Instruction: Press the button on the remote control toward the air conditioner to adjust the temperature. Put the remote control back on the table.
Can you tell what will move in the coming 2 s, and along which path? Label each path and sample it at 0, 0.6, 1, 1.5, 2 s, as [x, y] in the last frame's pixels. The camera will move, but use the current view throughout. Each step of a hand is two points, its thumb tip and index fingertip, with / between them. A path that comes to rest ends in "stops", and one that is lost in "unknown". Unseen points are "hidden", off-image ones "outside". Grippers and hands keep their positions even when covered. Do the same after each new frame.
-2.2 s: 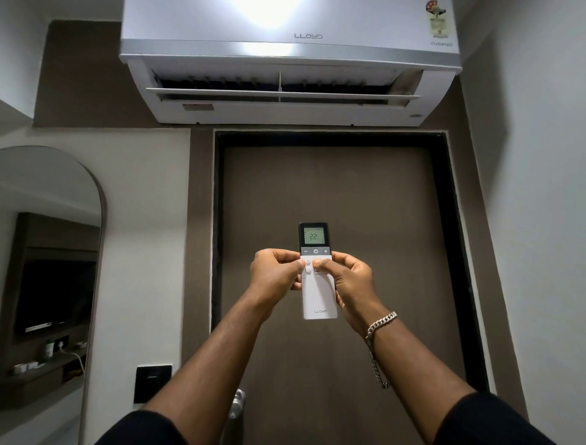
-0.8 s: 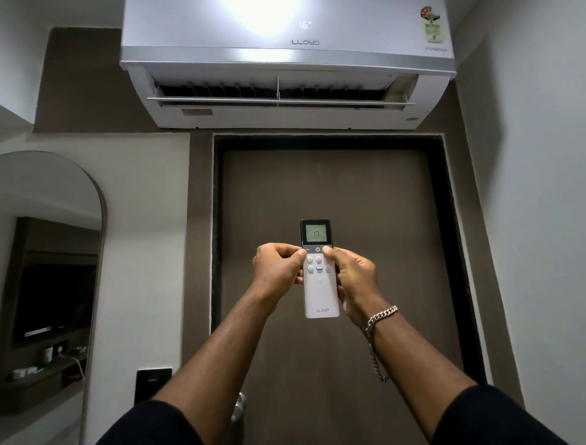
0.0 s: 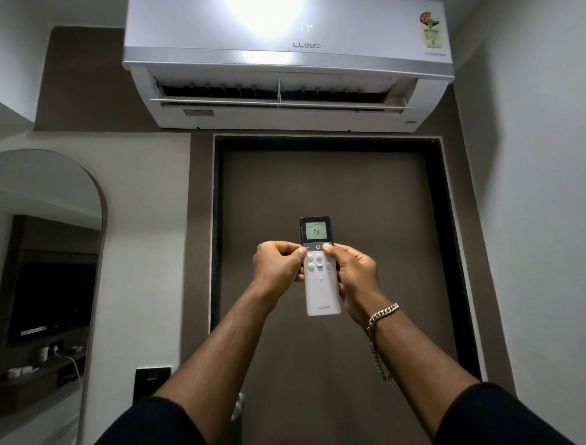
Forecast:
white air conditioner remote: [320, 266] [320, 267] [350, 328] outside hidden
left hand: [303, 247]/[304, 253] [304, 250]/[305, 256] [337, 319]/[339, 324] outside unknown
right hand: [322, 249]/[321, 251] [323, 252]/[323, 253] [358, 323]/[358, 322] outside unknown

